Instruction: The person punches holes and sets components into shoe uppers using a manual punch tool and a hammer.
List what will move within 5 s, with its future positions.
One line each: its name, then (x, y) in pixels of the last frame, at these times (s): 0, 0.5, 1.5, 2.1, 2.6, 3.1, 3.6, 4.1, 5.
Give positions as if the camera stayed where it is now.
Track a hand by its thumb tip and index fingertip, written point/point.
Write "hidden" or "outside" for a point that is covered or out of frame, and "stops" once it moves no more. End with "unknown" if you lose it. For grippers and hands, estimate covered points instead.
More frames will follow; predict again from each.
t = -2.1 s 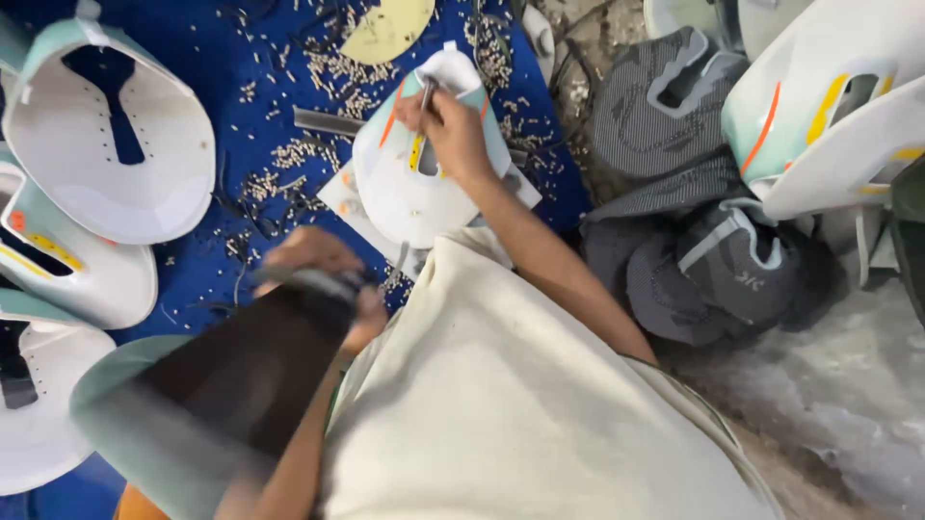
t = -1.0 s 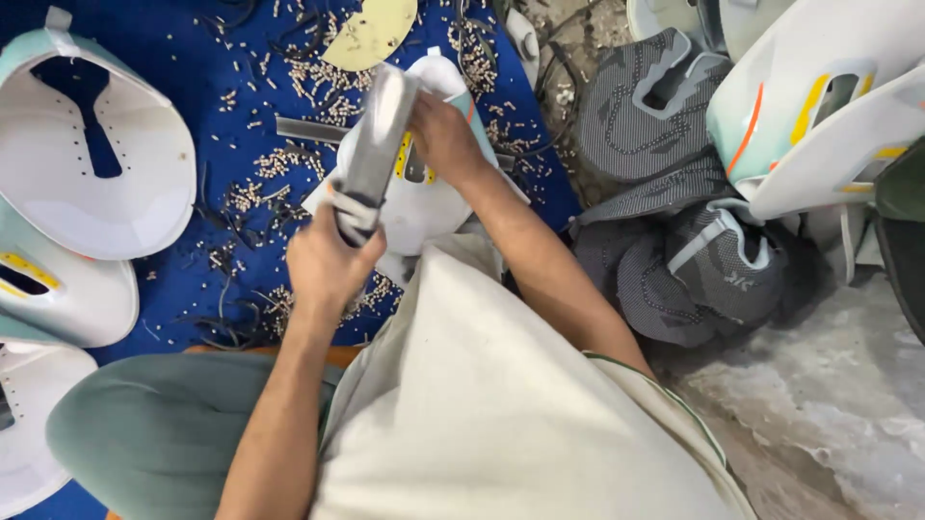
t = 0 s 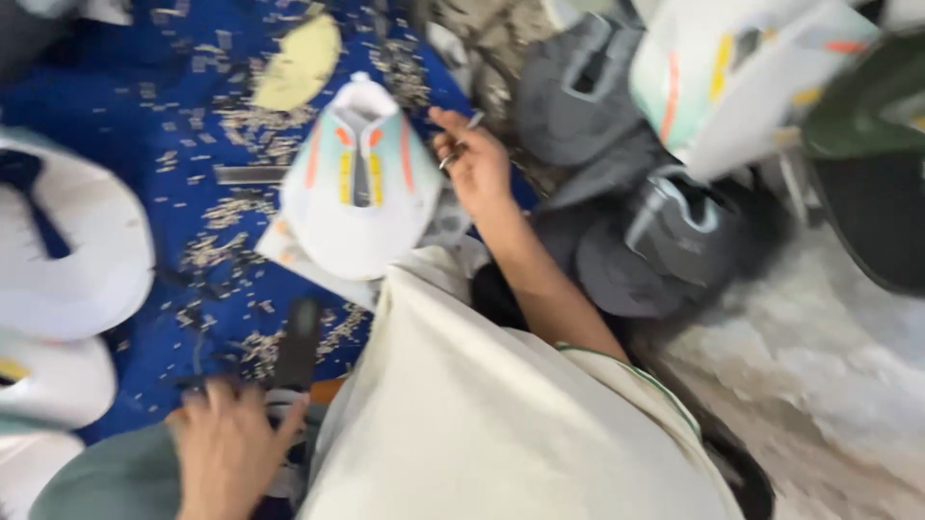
flat metal hammer bar with wrapped handle: (292, 378) (289, 385) (277, 416) (277, 416) (281, 385) outside (3, 464) (195, 301) (204, 333)
steel hole punch: (460, 140) (674, 158) hidden (415, 263) (379, 190) (366, 207) (374, 158) (379, 137) (362, 155)
white and mint shoe upper: (358, 185) (247, 30) hidden hidden hidden hidden hidden hidden hidden
white and mint shoe upper: (723, 65) (718, 70) (336, 199) (350, 200) (331, 216) stops
left hand: (300, 401)/(245, 384) (213, 104)/(162, 103) (286, 184)/(270, 172) (348, 300)/(367, 259) (329, 401)/(265, 352) (339, 393)/(288, 356) (289, 394)/(229, 372) (328, 323)/(290, 306) (347, 294)/(307, 281)
right hand: (471, 124)/(458, 117) (646, 135)/(696, 97) (403, 197)/(388, 146) (420, 263)/(398, 224) (365, 190)/(361, 187) (365, 208)/(348, 196) (364, 161)/(361, 161) (370, 141)/(364, 146) (357, 157)/(358, 160)

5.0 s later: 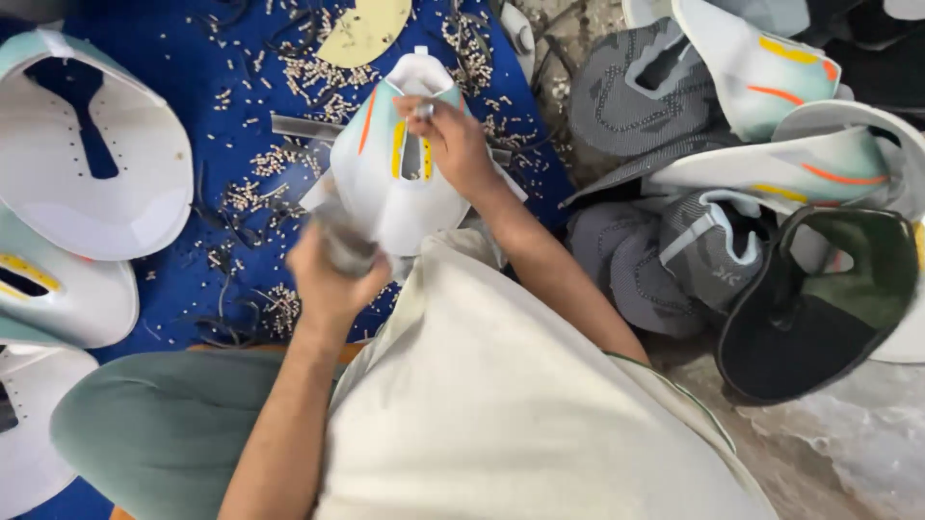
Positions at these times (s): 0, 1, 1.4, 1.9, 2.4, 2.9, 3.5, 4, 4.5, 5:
flat metal hammer bar with wrapped handle: (332, 224) (233, 301) (327, 188) (174, 392) (231, 285) (230, 220) (199, 353) (259, 185) (309, 178) (325, 210)
steel hole punch: (423, 114) (442, 79) (488, 60) (395, 124) (398, 108) (400, 99) (411, 91) (414, 70) (414, 62) (425, 81)
left hand: (392, 248)/(354, 229) (387, 294)/(320, 236) (359, 263)/(326, 259) (346, 348)/(285, 311) (339, 319)/(291, 299) (362, 275)/(325, 265) (362, 288)/(298, 258) (370, 254)/(338, 241) (354, 254)/(318, 235) (354, 268)/(319, 271)
right hand: (418, 115)/(418, 118) (436, 67)/(429, 75) (492, 49)/(471, 59) (385, 139)/(379, 136) (387, 105)/(382, 105) (389, 93)/(385, 96) (398, 84)/(391, 90) (409, 55)/(400, 65) (412, 44)/(403, 51) (421, 70)/(411, 73)

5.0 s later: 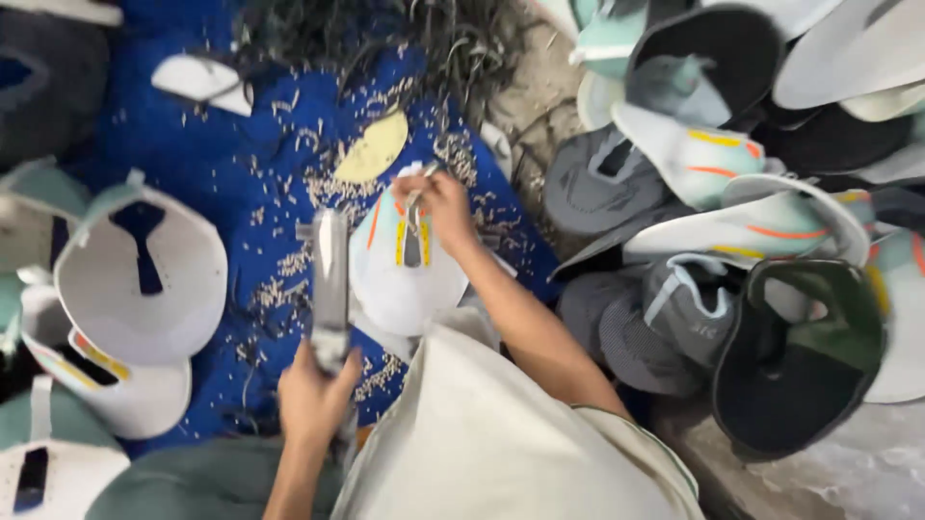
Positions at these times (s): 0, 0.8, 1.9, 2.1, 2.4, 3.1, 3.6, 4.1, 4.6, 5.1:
flat metal hammer bar with wrapped handle: (331, 300) (347, 396) (347, 396) (347, 396) (347, 396) (318, 386) (386, 321) (360, 360) (403, 298) (405, 282)
steel hole punch: (419, 191) (473, 208) (486, 117) (476, 211) (463, 318) (419, 237) (420, 250) (420, 264) hidden hidden
white and mint shoe upper: (410, 253) (316, 153) hidden hidden hidden hidden hidden hidden hidden hidden
grey knit shoe upper: (600, 181) (600, 181) (436, 144) (429, 207) (421, 253) (407, 264) stops
left hand: (358, 353)/(326, 358) (265, 199)/(236, 207) (376, 143)/(393, 115) (372, 265)/(390, 244) (396, 343)/(416, 308) (330, 456)/(289, 395) (391, 388)/(359, 378) (398, 380)/(366, 349) (405, 360)/(369, 350) (406, 341)/(367, 333)
right hand: (415, 183)/(407, 186) (466, 207)/(470, 185) (476, 136)/(467, 100) (476, 199)/(450, 183) (470, 318)/(448, 284) (417, 251)/(412, 248) (426, 267)/(420, 259) (421, 268)/(407, 255) (421, 249)/(419, 241) (426, 231)/(426, 225)

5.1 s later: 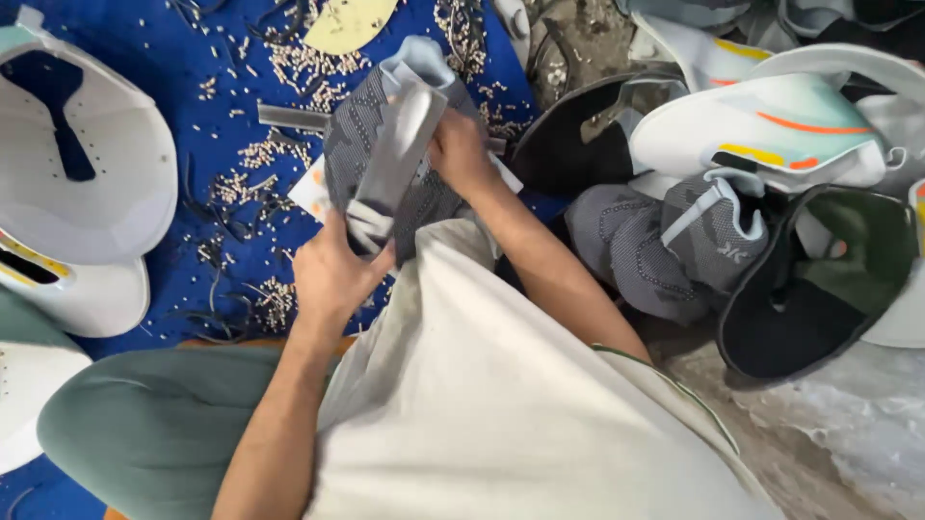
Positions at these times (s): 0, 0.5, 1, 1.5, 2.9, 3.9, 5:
flat metal hammer bar with wrapped handle: (390, 173) (388, 152) (121, 399) (273, 165) (199, 426) (314, 269) (338, 355)
steel hole punch: hidden hidden (416, 48) (405, 66) (385, 110) (490, 95) (650, 119)
grey knit shoe upper: (587, 133) (587, 133) (587, 133) (587, 133) (587, 133) (587, 133) (533, 47)
left hand: (391, 243)/(346, 231) (388, 226)/(345, 214) (346, 296)/(239, 244) (355, 245)/(284, 194) (348, 321)/(280, 289) (342, 346)/(290, 321) (247, 133)/(161, 72)
right hand: (418, 110)/(417, 103) (416, 99)/(416, 94) (399, 46)/(402, 54) (395, 55)/(392, 60) (379, 112)/(370, 114) (487, 92)/(474, 95) (619, 99)/(647, 95)

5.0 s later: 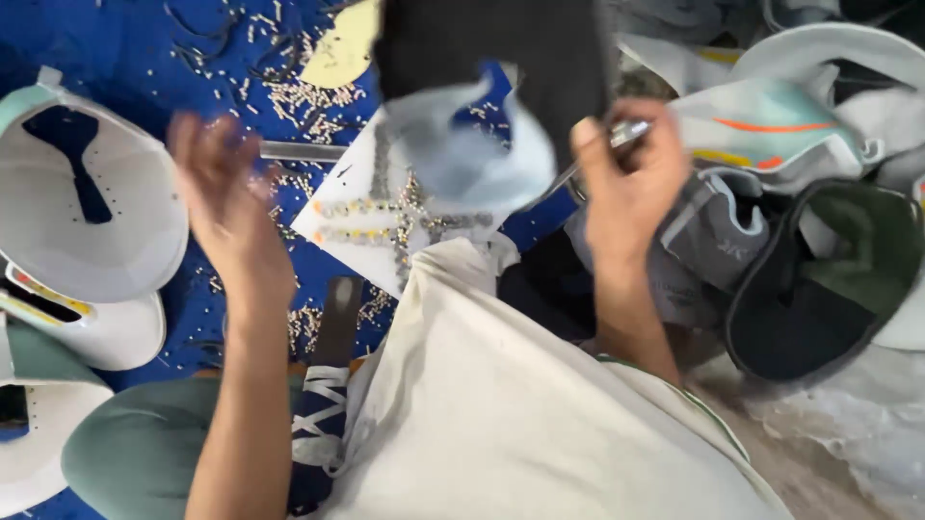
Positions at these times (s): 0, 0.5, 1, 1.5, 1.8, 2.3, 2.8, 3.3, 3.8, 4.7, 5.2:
flat metal hammer bar with wrapped handle: (325, 378) (325, 378) (325, 378) (310, 359) (272, 377) (301, 311) hidden hidden hidden (310, 241) (170, 511)
steel hole punch: (614, 144) (530, 144) (466, 144) (415, 143) (399, 157) (405, 160) (410, 163) (410, 134) (409, 113) (425, 103) (418, 110)
grey knit shoe upper: (484, 94) (378, 165) (389, 189) (375, 189) stops
left hand: (229, 187)/(149, 137) (324, 139)/(323, 115) (375, 280)/(392, 226) (349, 379)/(304, 323) (318, 392)/(271, 331) (373, 328)/(344, 309) (361, 371)/(294, 339) (352, 323)/(309, 298) (356, 314)/(308, 283) (365, 276)/(331, 261) (326, 449)/(226, 386)
right hand: (583, 128)/(610, 122) (447, 167)/(438, 127) (453, 264)/(434, 218) (404, 158)/(402, 151) (389, 168)/(388, 163) (387, 208)/(374, 191) (399, 158)/(396, 161) (397, 131)/(392, 134) (398, 106)/(395, 108) (424, 96)/(411, 104) (404, 110)/(401, 117)

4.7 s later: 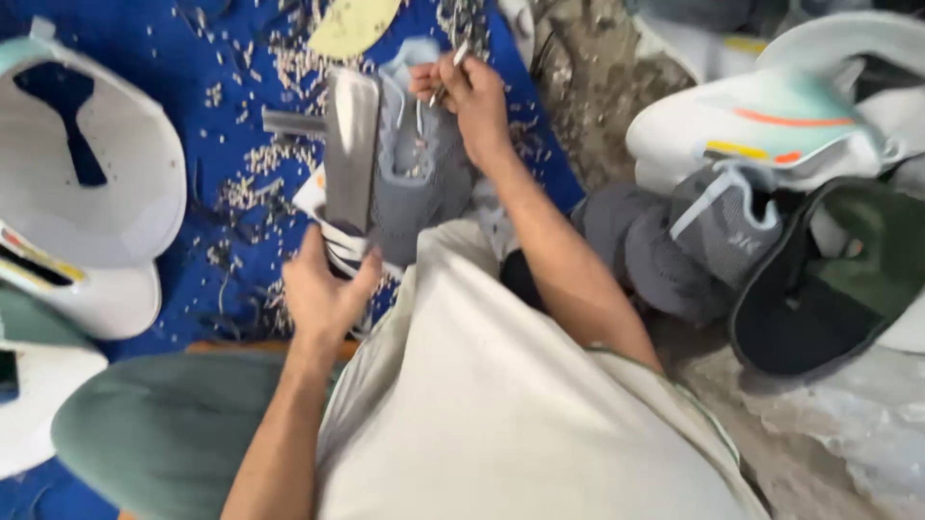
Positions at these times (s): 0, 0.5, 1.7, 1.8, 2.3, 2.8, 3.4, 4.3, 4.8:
flat metal hammer bar with wrapped handle: (348, 181) (197, 458) (349, 204) (330, 217) (356, 197) (314, 249) (348, 176) (280, 222) (351, 191)
steel hole punch: (448, 72) (440, 79) (406, 120) (404, 123) (392, 121) (380, 119) (388, 106) (401, 85) (486, 86)
left hand: (379, 247)/(345, 230) (343, 410)/(244, 340) (364, 269)/(330, 255) (362, 274)/(328, 264) (370, 259)/(330, 262) (356, 268)/(326, 262) (369, 238)/(326, 221) (339, 289)/(298, 261) (365, 257)/(331, 250)
right hand: (447, 65)/(433, 73) (426, 78)/(423, 86) (386, 161)/(378, 151) (385, 126)/(381, 130) (374, 153)/(361, 135) (382, 117)/(381, 120) (385, 108)/(384, 96) (405, 64)/(394, 73) (387, 132)/(367, 112)

